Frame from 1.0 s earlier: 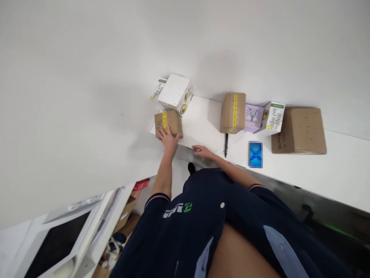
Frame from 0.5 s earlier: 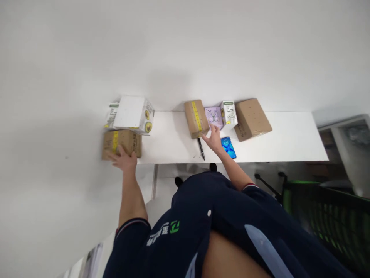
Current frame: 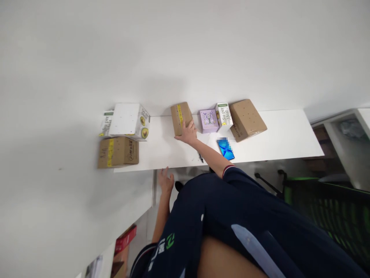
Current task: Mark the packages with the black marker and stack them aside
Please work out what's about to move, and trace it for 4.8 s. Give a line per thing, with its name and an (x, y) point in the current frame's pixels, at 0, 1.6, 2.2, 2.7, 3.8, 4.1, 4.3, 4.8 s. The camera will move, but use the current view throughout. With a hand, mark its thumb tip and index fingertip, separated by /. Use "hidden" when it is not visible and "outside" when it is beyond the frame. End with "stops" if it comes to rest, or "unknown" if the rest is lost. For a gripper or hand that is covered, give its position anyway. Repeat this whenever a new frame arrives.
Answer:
long cardboard box with yellow tape: (183, 120) (176, 153) (175, 156) (174, 156) (176, 156) (176, 156) (177, 156) (179, 154)
left hand: (170, 174)/(167, 167) (165, 171)/(171, 169) (168, 169)/(162, 164) (162, 168)/(159, 163) (166, 172)/(157, 165) (165, 175)/(159, 170) (161, 173)/(160, 172) (172, 171)/(165, 169)
right hand: (175, 138)/(184, 121) (177, 141)/(179, 137) (191, 148)/(192, 154) (187, 142)/(186, 145) (192, 152)/(190, 146) (195, 157)/(192, 150) (196, 157)/(193, 151) (201, 151)/(199, 149)

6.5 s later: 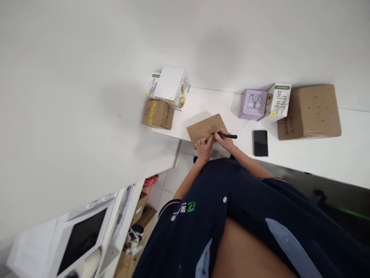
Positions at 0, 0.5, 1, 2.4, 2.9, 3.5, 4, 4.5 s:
black marker: (225, 136) (227, 135) (237, 132) stops
smartphone: (261, 143) (261, 143) (261, 143) (213, 131) (207, 139) (210, 138) stops
left hand: (212, 143)/(213, 138) (211, 143)/(212, 138) (210, 143)/(211, 137) (205, 137)/(210, 135) (199, 141)/(206, 138) stops
right hand: (215, 134)/(217, 135) (215, 133)/(218, 135) (233, 135)/(235, 138) (210, 142)/(218, 132) (212, 139)/(213, 134) (216, 138)/(217, 135) stops

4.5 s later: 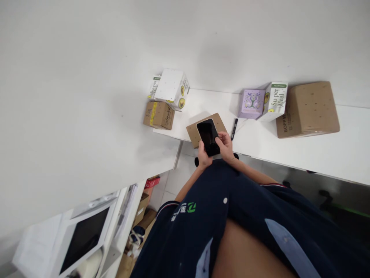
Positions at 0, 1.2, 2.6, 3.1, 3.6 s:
long cardboard box with yellow tape: (206, 130) (206, 130) (206, 123) (190, 93) (190, 93)
smartphone: (209, 137) (209, 137) (255, 139) stops
right hand: (216, 138)/(217, 134) (207, 147)/(214, 131) (248, 145)/(262, 139) (247, 143)/(258, 137) (239, 115)/(253, 106)

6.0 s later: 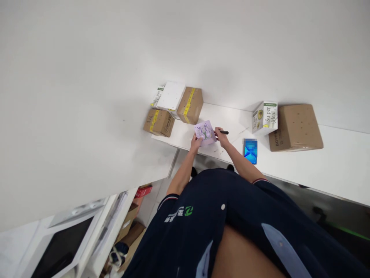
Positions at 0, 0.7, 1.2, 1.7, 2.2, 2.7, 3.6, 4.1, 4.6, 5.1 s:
black marker: hidden (225, 137) (228, 141) (224, 144) (224, 143) (226, 143) (238, 142) (225, 142) (221, 142) (224, 140)
small purple box: (205, 134) (207, 139) (208, 145) (209, 147) (210, 147) (211, 145) stops
left hand: (203, 136)/(198, 131) (194, 139)/(198, 138) (193, 143)/(198, 144) (202, 149)/(201, 148) (206, 151)/(201, 144) (209, 151)/(203, 142) (208, 149)/(202, 144) (213, 147)/(203, 140) stops

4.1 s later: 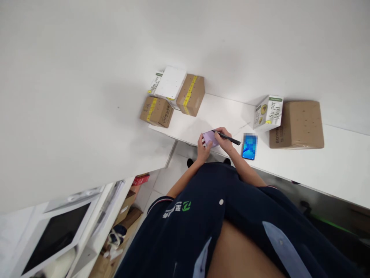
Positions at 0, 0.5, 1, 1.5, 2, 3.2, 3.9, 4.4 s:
black marker: (227, 137) (224, 137) (227, 136) (237, 136) stops
smartphone: (249, 146) (249, 146) (249, 146) (249, 146) (249, 145) (210, 139) (214, 145) (213, 144)
small purple box: (212, 139) (213, 139) (213, 139) (214, 138) (215, 138) (221, 134) stops
left hand: (212, 141)/(202, 133) (212, 142)/(203, 134) (212, 142)/(203, 134) (212, 142)/(203, 133) (212, 141)/(203, 133) (203, 136)/(212, 134) (205, 140)/(214, 140) (205, 140)/(214, 140)
right hand: (215, 133)/(215, 133) (213, 133)/(213, 135) (215, 132)/(215, 135) (229, 141)/(232, 143) (240, 146)/(254, 141) (208, 149)/(218, 131) (220, 143)/(221, 141) (219, 143)/(221, 141)

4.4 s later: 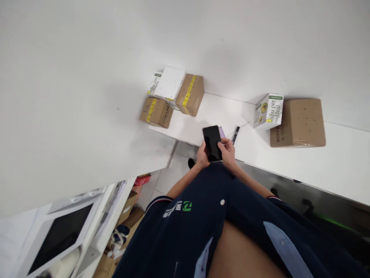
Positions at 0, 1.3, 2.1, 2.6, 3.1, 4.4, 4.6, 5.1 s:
smartphone: (213, 144) (240, 144) (254, 156) stops
small purple box: (221, 134) (214, 138) (203, 134) (170, 119) (169, 114) stops
white Super Meal avocado box: (269, 111) (269, 111) (269, 111) (269, 111) (269, 111) (204, 130) (204, 132) (205, 136)
left hand: (204, 140)/(213, 140) (220, 146)/(218, 138) (204, 142)/(192, 129) (173, 124)/(159, 120) (174, 126)/(163, 119) (191, 136)/(193, 131) (189, 136)/(191, 129) (199, 143)/(192, 132)
right hand: (219, 142)/(220, 141) (239, 151)/(236, 148) (259, 166)/(254, 160) (263, 175)/(255, 171) (262, 135)/(272, 133) (221, 137)/(215, 137) (219, 139)/(216, 137) (219, 146)/(219, 135)

